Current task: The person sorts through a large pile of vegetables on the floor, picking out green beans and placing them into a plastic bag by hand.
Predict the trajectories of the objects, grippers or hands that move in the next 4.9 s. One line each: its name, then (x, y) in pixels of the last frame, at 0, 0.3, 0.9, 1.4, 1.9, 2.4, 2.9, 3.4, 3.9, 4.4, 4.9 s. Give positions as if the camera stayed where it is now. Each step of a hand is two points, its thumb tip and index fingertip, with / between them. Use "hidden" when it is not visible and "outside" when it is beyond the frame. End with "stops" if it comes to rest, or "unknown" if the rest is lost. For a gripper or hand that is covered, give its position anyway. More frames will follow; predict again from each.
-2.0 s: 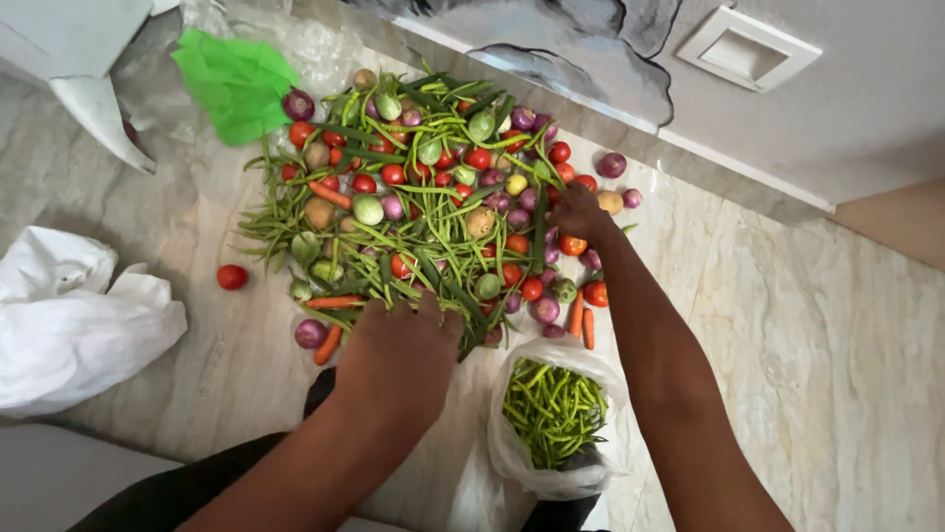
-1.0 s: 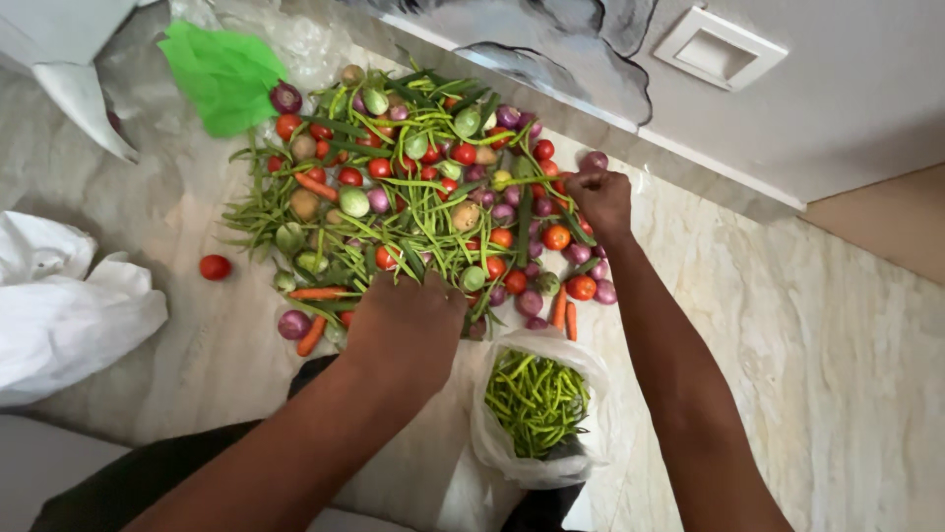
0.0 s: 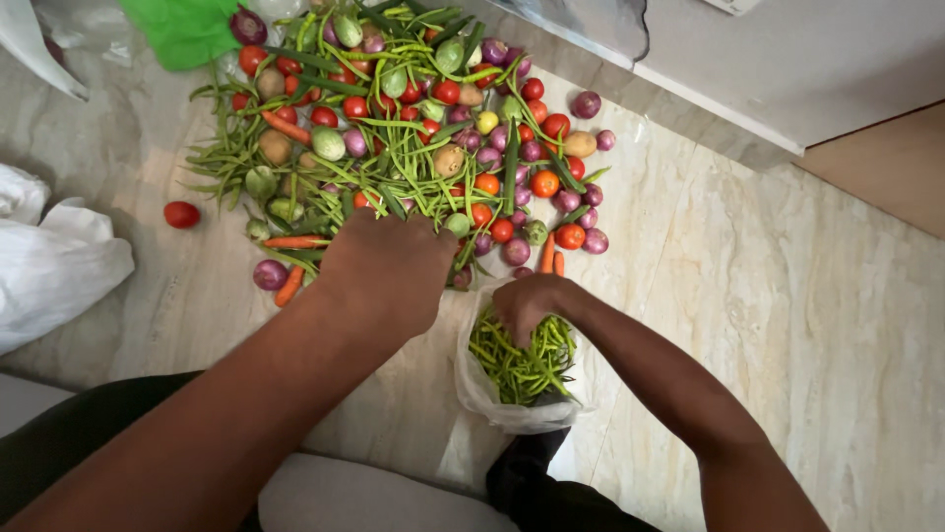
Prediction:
small green chili: (595, 176) (595, 176) (595, 176) (595, 176) (595, 176) (624, 157) (607, 163) hidden hidden hidden hidden
left hand: (421, 280)/(432, 256) (417, 284)/(433, 256) (417, 291)/(432, 259) (407, 298)/(430, 262) (402, 314)/(432, 266) (413, 314)/(442, 261) (422, 306)/(429, 258) stops
right hand: (525, 344)/(525, 332) (507, 343)/(510, 330) (531, 214)/(516, 207) (592, 198)/(606, 177) (563, 198)/(585, 178) (600, 173)/(598, 177) (603, 176)/(608, 168) (539, 326)/(529, 318) (532, 325)/(532, 320) (559, 210)/(561, 204) (573, 183)/(575, 187)

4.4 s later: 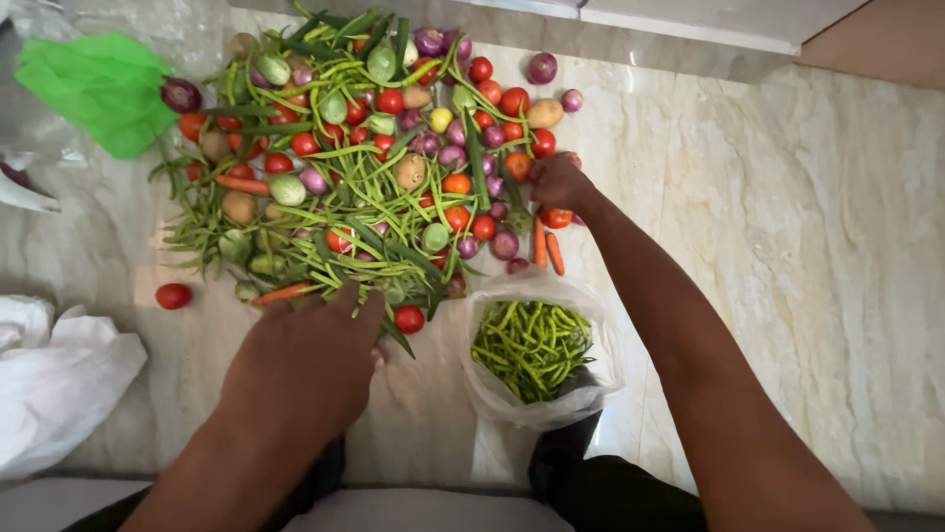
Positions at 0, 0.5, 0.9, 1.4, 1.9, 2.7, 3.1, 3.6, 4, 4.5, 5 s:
light green chili: hidden hidden (507, 168) (520, 325) hidden hidden hidden hidden hidden hidden hidden
slender green chili: hidden hidden hidden hidden hidden hidden hidden hidden hidden (452, 124) (487, 261)
left hand: (375, 363)/(375, 294) (379, 360)/(379, 290) (374, 362)/(366, 299) (364, 353)/(379, 292) (353, 350)/(370, 308) (367, 365)/(382, 303) (359, 370)/(369, 305) (364, 372)/(374, 304) (388, 377)/(398, 315) (400, 365)/(407, 310) (379, 354)/(391, 302)
right hand: (536, 193)/(537, 185) (538, 165)/(542, 168) (534, 154)/(555, 159) (517, 329)/(524, 319) (525, 334)/(530, 328) (492, 139)/(487, 119) (499, 146)/(497, 122) (494, 137)/(495, 128) (492, 143)/(487, 135) (459, 134)/(460, 131) (471, 248)/(447, 227)

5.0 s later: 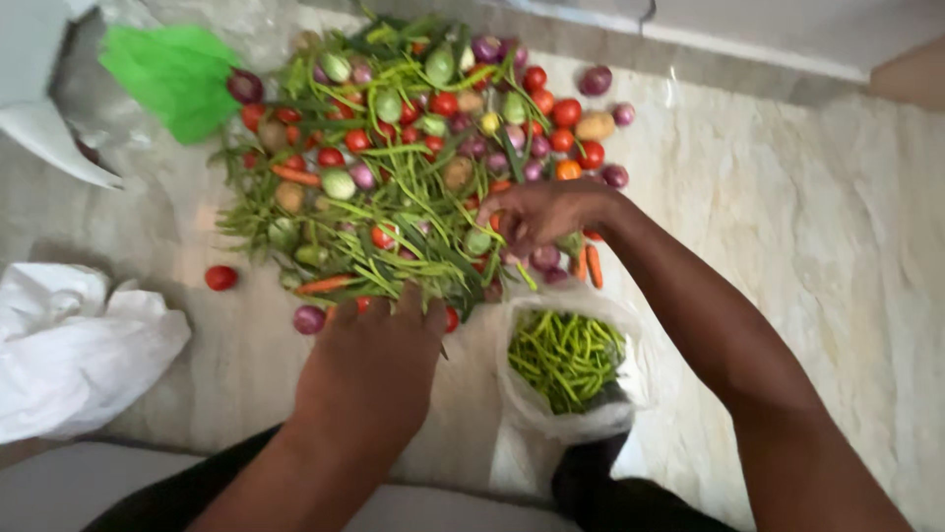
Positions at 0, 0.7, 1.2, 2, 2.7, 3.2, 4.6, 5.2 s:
left hand: (412, 355)/(428, 305) (419, 357)/(439, 306) (422, 365)/(437, 309) (399, 398)/(408, 330) (381, 385)/(385, 339) (390, 382)/(392, 347) (401, 354)/(405, 328) (395, 369)/(394, 339)
right hand: (507, 257)/(483, 234) (565, 356)/(540, 339) (502, 263)/(504, 262) (483, 153)/(482, 108) (485, 158)/(487, 109) (484, 149)/(479, 126) (512, 318)/(513, 309) (437, 196)/(427, 181)

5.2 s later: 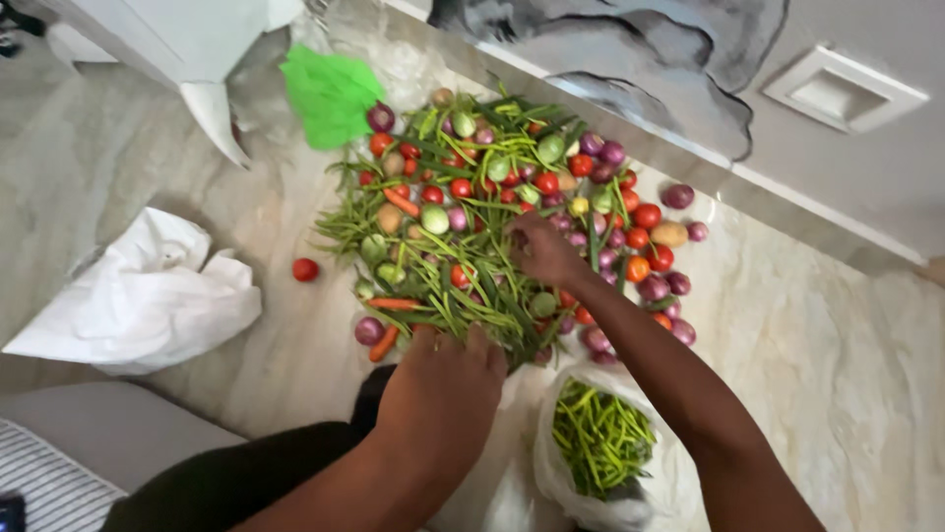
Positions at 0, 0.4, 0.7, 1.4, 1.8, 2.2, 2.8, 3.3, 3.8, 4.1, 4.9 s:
long yellow-green chili: hidden hidden hidden (534, 200) (550, 226) (542, 225) (538, 233) (562, 305) (585, 426) hidden hidden
left hand: (472, 392)/(475, 365) (439, 401)/(452, 347) (438, 398)/(447, 349) (477, 413)/(490, 359) (492, 418)/(503, 372) (497, 418)/(507, 371) (492, 414)/(502, 369) (495, 398)/(503, 371) (507, 414)/(514, 392) (512, 414)/(520, 388) (505, 408)/(513, 382)
right hand: (514, 251)/(508, 235) (516, 195)/(515, 161) (516, 188)/(512, 169) (545, 196)/(545, 187) (574, 231)/(577, 232) (563, 249)/(560, 236) (550, 244)/(551, 230) (563, 309)/(551, 267) (604, 431)/(600, 425) (592, 429)/(586, 421) (556, 375)/(569, 375)

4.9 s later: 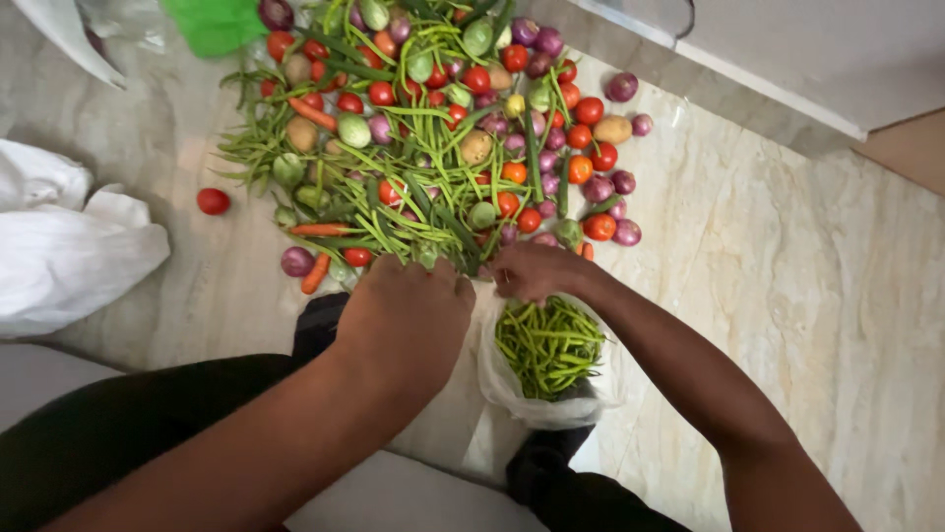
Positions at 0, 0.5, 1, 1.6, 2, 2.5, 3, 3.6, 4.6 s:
thin green chili: hidden hidden hidden hidden hidden (460, 156) (483, 170) (513, 190) hidden
left hand: (439, 324)/(446, 298) (431, 333)/(436, 288) (379, 336)/(378, 302) (364, 323)/(357, 295) (374, 336)/(374, 297) (403, 345)/(403, 307) (444, 355)/(448, 310) (475, 378)/(486, 324) (431, 353)/(457, 316)
right hand: (502, 291)/(516, 290) (467, 179)/(464, 158) (467, 96)/(467, 45) (467, 108)/(458, 50) (468, 118)/(466, 74) (480, 165)/(464, 147) (503, 192)/(482, 172) (519, 185)/(515, 178) (547, 332)/(545, 322)

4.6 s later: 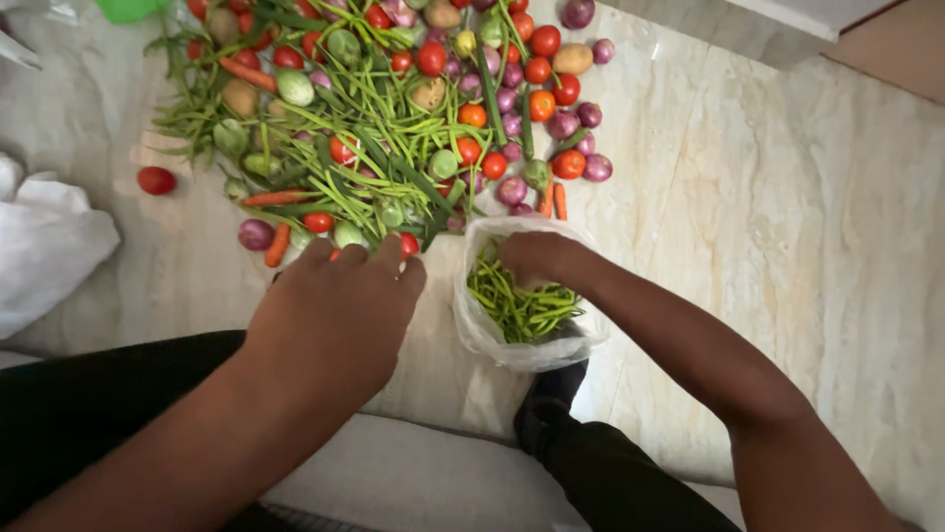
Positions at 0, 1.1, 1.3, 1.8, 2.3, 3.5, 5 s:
left hand: (378, 313)/(404, 271) (353, 250)/(346, 202) (352, 234)/(353, 214) (341, 260)/(340, 212) (353, 257)/(363, 226) (316, 237)/(325, 195) (371, 244)/(374, 225)
right hand: (520, 283)/(517, 273) (453, 180)/(442, 177) (447, 155)/(440, 145) (521, 262)/(518, 260) (513, 280)/(518, 276) (435, 168)/(438, 147) (504, 291)/(516, 272)

